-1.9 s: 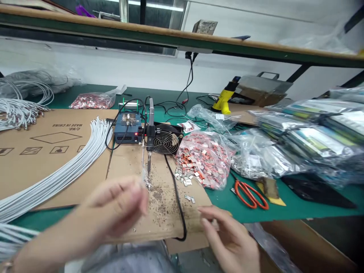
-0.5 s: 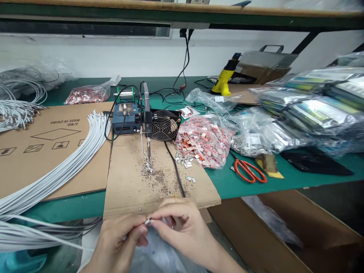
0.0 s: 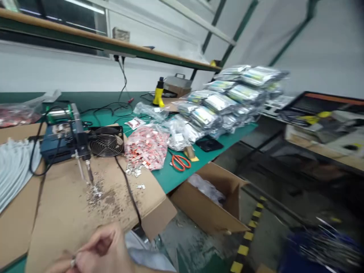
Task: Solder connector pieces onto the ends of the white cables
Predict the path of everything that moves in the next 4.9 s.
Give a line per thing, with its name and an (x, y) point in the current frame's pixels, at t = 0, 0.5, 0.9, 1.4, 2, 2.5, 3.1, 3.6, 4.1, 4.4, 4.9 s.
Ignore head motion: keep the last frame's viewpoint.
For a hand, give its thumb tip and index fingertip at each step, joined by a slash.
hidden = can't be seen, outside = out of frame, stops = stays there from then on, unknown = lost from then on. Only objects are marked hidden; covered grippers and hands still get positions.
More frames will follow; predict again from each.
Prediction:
white cable: (73, 262) outside hidden hidden outside outside (51, 258) (47, 246) (49, 243) (49, 240) (51, 236)
small red and silver connector: hidden hidden hidden hidden hidden hidden hidden (112, 179) (98, 185) (98, 184) (96, 182)
right hand: outside/(79, 259) (86, 261)/(97, 260) outside outside (80, 268)/(83, 268) (103, 224)/(107, 215) (141, 156)/(140, 159) (107, 184)/(111, 184) (95, 183)/(98, 185) stops

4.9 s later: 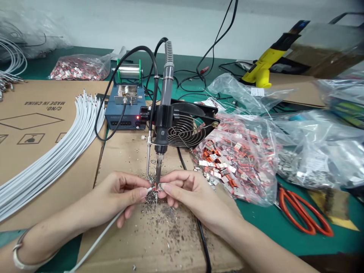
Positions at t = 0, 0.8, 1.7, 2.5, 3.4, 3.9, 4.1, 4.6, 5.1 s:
left hand: (155, 191)/(156, 197) (154, 192)/(157, 195) (151, 188)/(147, 202) (152, 187)/(148, 200) (152, 189)/(150, 198) (152, 191)/(149, 202) (152, 191)/(151, 199) stops
right hand: (160, 187)/(158, 184) (157, 187)/(157, 183) (157, 187)/(157, 185) (156, 187)/(157, 184) (157, 188)/(157, 186) (158, 190)/(157, 187) (155, 196)/(157, 188) (159, 192)/(157, 187) (160, 191)/(158, 188)

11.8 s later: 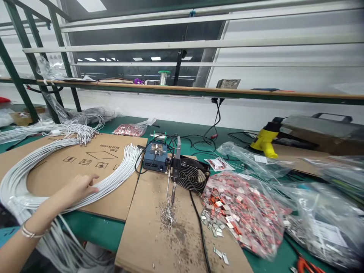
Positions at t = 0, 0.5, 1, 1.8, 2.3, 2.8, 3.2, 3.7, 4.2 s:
white cable: hidden (96, 158) (99, 272) outside outside outside outside outside outside
left hand: (97, 187)/(98, 182) (92, 168)/(89, 174) outside outside outside outside outside outside outside

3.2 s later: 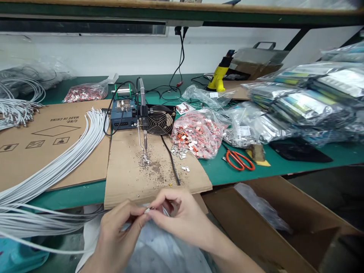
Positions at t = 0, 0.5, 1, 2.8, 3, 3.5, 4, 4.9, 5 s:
white cable: (77, 252) (76, 252) (76, 250) (120, 182) (117, 177) (119, 179) (120, 178) (121, 174) (121, 174)
small red and silver connector: hidden hidden hidden hidden hidden (160, 151) (149, 152) stops
left hand: (145, 215)/(146, 221) (148, 212)/(147, 218) (154, 220)/(150, 233) (140, 168)/(131, 175) (143, 157)/(141, 160) (146, 157)/(145, 162) (147, 155)/(149, 160) stops
right hand: (148, 211)/(150, 213) (147, 213)/(145, 204) (148, 222)/(153, 224) (180, 140)/(178, 141) (181, 140)/(180, 142) (155, 153)/(157, 155) (147, 154)/(149, 152) (148, 149)/(150, 152) (148, 149)/(151, 152)

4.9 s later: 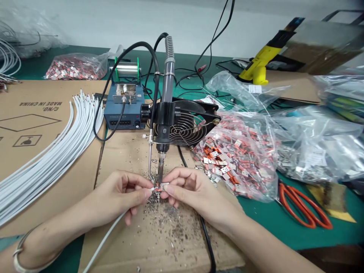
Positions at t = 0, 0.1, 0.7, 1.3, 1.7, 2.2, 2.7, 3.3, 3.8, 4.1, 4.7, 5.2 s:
white cable: (105, 239) (105, 238) (103, 241) (102, 242) (100, 241) (101, 242) (101, 242) (101, 242) (102, 241) (99, 245) stops
right hand: (160, 187)/(162, 185) (160, 188)/(163, 186) (158, 192)/(163, 186) (158, 188)/(161, 185) (157, 190)/(160, 186) (162, 190)/(162, 186) (153, 201)/(160, 186) (162, 190)/(161, 185) stops

